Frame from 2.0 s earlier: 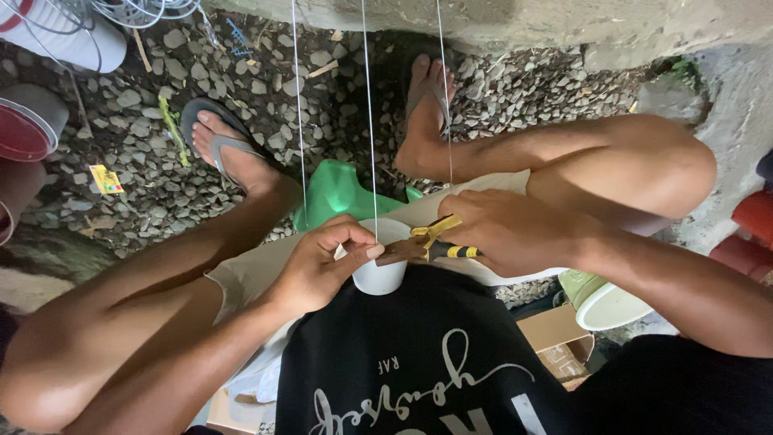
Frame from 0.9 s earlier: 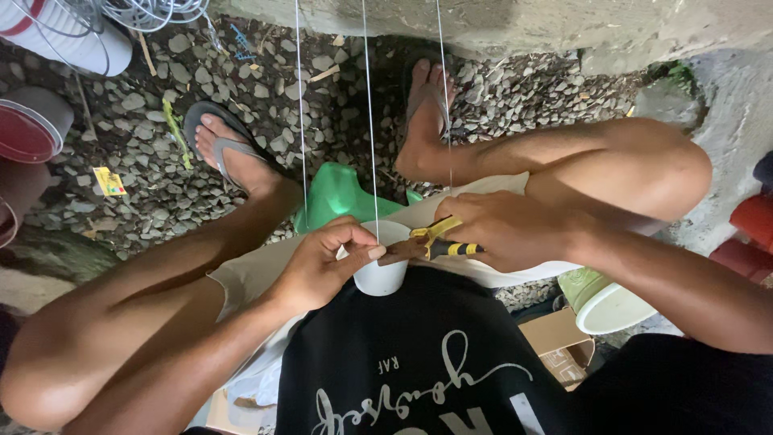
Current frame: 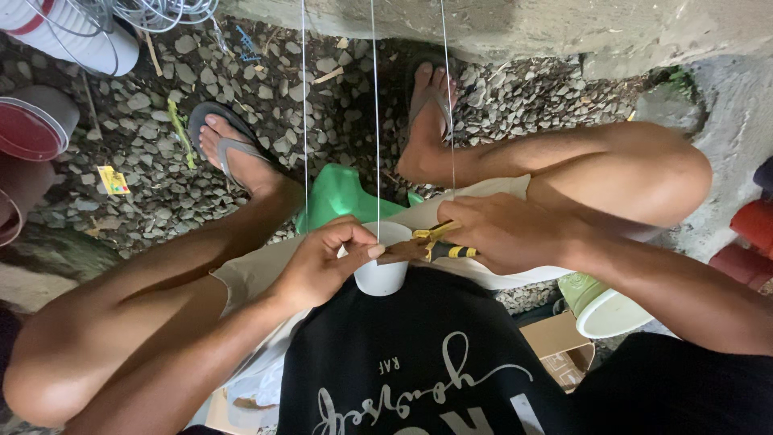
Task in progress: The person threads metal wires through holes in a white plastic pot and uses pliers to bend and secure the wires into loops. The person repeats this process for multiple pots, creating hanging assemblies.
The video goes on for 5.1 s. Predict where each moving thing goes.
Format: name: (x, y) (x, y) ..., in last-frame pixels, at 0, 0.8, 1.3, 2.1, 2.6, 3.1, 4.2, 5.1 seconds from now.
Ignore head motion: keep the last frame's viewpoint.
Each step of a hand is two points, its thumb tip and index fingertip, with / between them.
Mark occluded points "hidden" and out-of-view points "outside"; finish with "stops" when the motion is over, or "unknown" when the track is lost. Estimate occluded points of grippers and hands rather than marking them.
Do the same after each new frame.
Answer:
small white plastic pot: (382, 261) (381, 261) (372, 257) (339, 251) (338, 258) (384, 242) (373, 259) (373, 257)
yellow and black pliers: (432, 244) (434, 243) (530, 94) outside stops
three-strand metal wire hanger: (376, 117) (375, 112) (349, 70) (332, 61) (333, 69) (372, 91) (375, 114) (375, 110)
left hand: (379, 254)/(378, 252) (380, 252)/(380, 251) (357, 236)/(360, 237) (293, 187)/(304, 206) (270, 172)/(299, 193) (361, 255)/(359, 233) (367, 258)/(362, 254) (367, 257)/(363, 253)
right hand: (469, 253)/(444, 244) (464, 242)/(452, 238) (499, 121)/(514, 104) (415, 150)/(408, 141) (376, 207)/(370, 209) (416, 190)/(409, 190) (373, 229)/(390, 223) (373, 227)/(389, 222)

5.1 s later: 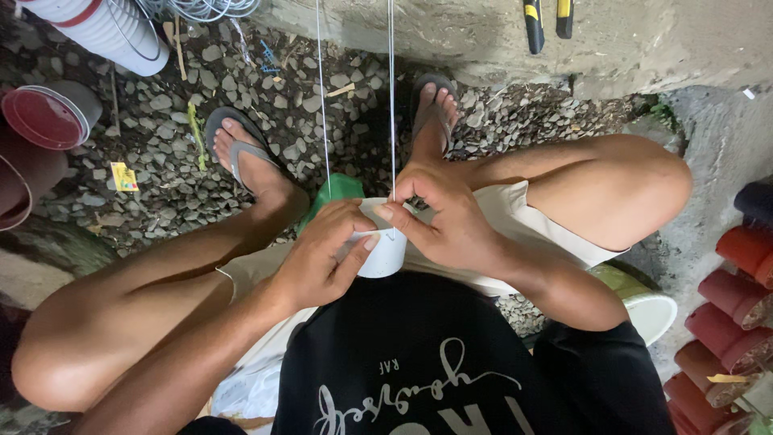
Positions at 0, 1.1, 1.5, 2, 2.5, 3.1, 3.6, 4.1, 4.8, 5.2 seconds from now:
small white plastic pot: (380, 239) (377, 257) (387, 253) (385, 260) stops
yellow and black pliers: (547, 11) hidden hidden (465, 194) (428, 240) stops
three-strand metal wire hanger: (390, 103) (370, 103) (358, 101) (362, 123) stops
left hand: (374, 241)/(371, 237) (382, 251)/(378, 241) (381, 258)/(376, 247) (380, 271)/(377, 260) (382, 275)/(379, 251) (381, 274)/(380, 253) (382, 273)/(380, 256) (380, 268)/(380, 256) stops

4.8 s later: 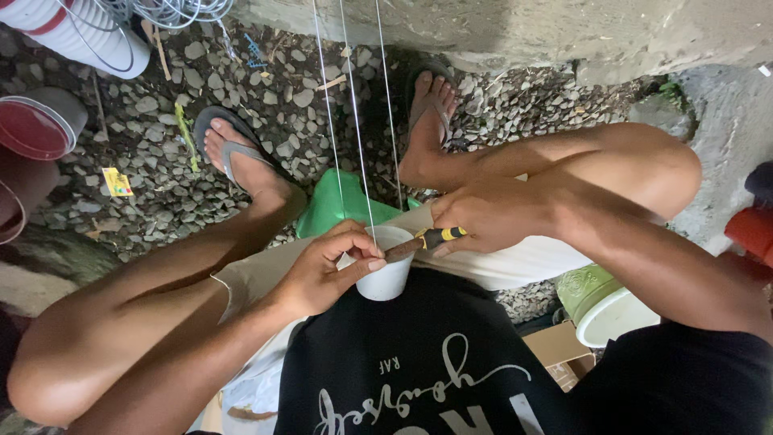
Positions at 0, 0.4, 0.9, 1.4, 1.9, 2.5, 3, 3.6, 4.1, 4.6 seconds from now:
right hand: (444, 258)/(446, 242) (442, 260)/(456, 244) (443, 255)/(454, 238) (454, 251)/(434, 234) (462, 256)/(441, 245) (463, 264)/(434, 242) (459, 260)/(442, 250) (453, 257)/(436, 250) (456, 255)/(431, 244) (471, 249)/(439, 246)

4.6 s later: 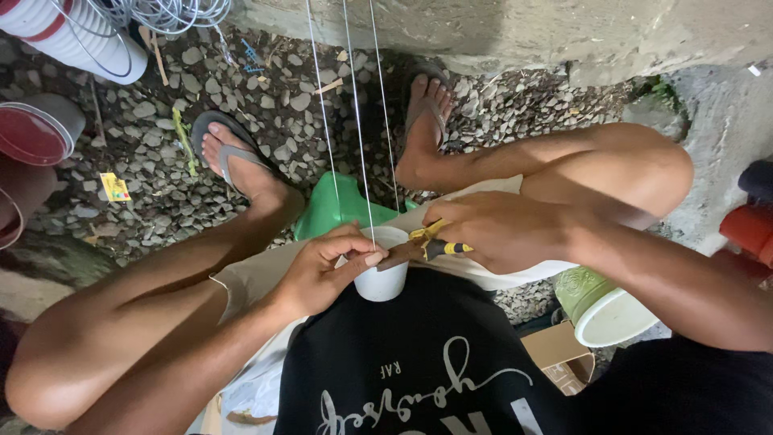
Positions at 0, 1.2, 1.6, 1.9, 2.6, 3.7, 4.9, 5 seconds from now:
left hand: (375, 260)/(383, 253) (374, 261)/(385, 260) (373, 267)/(380, 264) (376, 273)/(383, 265) (374, 270)/(377, 264) (374, 271)/(380, 261) (377, 270)/(379, 270) (378, 270)/(379, 270)
right hand: (468, 250)/(436, 247) (457, 264)/(435, 254) (464, 261)/(446, 256) (472, 257)/(441, 251) (479, 256)/(444, 252) (469, 253)/(431, 255) (458, 254)/(423, 256) (455, 256)/(423, 256)

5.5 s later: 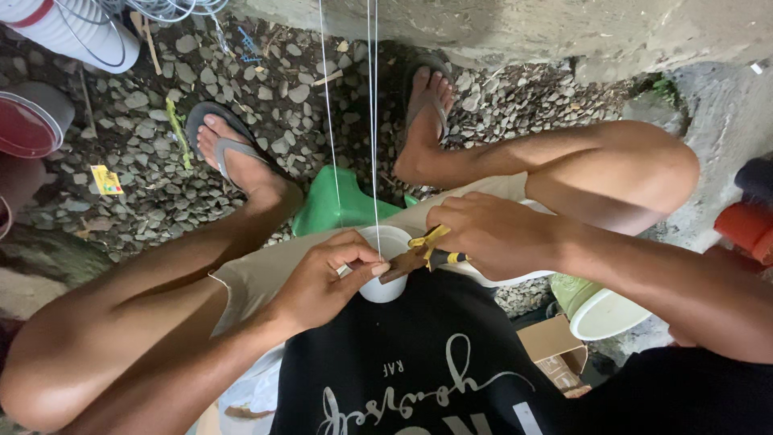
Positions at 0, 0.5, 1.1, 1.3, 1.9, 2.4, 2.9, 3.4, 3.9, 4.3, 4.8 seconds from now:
small white plastic pot: (382, 265) (382, 265) (382, 264) (382, 265) (380, 264) (386, 266) (362, 255) (346, 211) (354, 213) (359, 215) (370, 233)
yellow and black pliers: (429, 251) (428, 251) (429, 251) (429, 250) (433, 242) (436, 162) (415, 208) (438, 145) outside outside outside
three-strand metal wire hanger: (371, 121) (370, 120) (371, 121) (370, 120) (366, 117) (345, 107) (342, 94) (342, 65) (358, 46) (344, 53) (368, 80)
left hand: (382, 270)/(383, 268) (381, 271)/(383, 271) (382, 270)/(384, 269) (381, 271)/(383, 271) (379, 268)/(381, 266) (361, 257)/(366, 256) (327, 228)/(327, 206) (365, 237)/(358, 224) (358, 235)/(359, 225) stops
right hand: (466, 253)/(432, 253) (463, 251)/(439, 253) (464, 254)/(434, 251) (466, 253)/(437, 248) (469, 241)/(439, 238) (428, 211)/(415, 184) (404, 250)/(399, 239) (421, 160)/(425, 148) outside (360, 153)/(368, 133) (382, 200)/(369, 187)

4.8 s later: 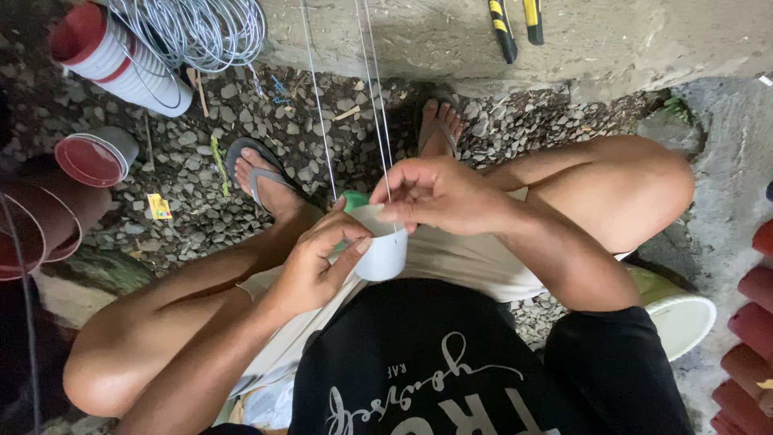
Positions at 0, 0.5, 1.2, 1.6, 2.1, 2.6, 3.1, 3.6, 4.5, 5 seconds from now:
small white plastic pot: (378, 244) (383, 250) (380, 248) (381, 246) (380, 246) (380, 245) (379, 245) (381, 244) (380, 245) (384, 261)
three-strand metal wire hanger: (373, 109) (365, 116) (367, 113) (366, 112) (365, 112) (366, 112) (367, 111) (365, 116) (360, 108) (360, 123)
left hand: (366, 246)/(366, 242) (370, 248)/(373, 233) (372, 244)/(371, 230) (373, 243)/(373, 227) (372, 245)/(371, 227) (373, 246)/(373, 228) (378, 248)/(369, 232) (378, 246)/(375, 239) (378, 247)/(377, 240) (380, 267)/(379, 258)
right hand: (387, 213)/(377, 202) (376, 229)/(367, 211) (373, 227)/(373, 212) (374, 225)/(371, 210) (375, 223)/(371, 205) (375, 223)/(370, 205) (373, 222)/(372, 203) (499, 412)/(499, 376) (506, 320)/(524, 232) unknown

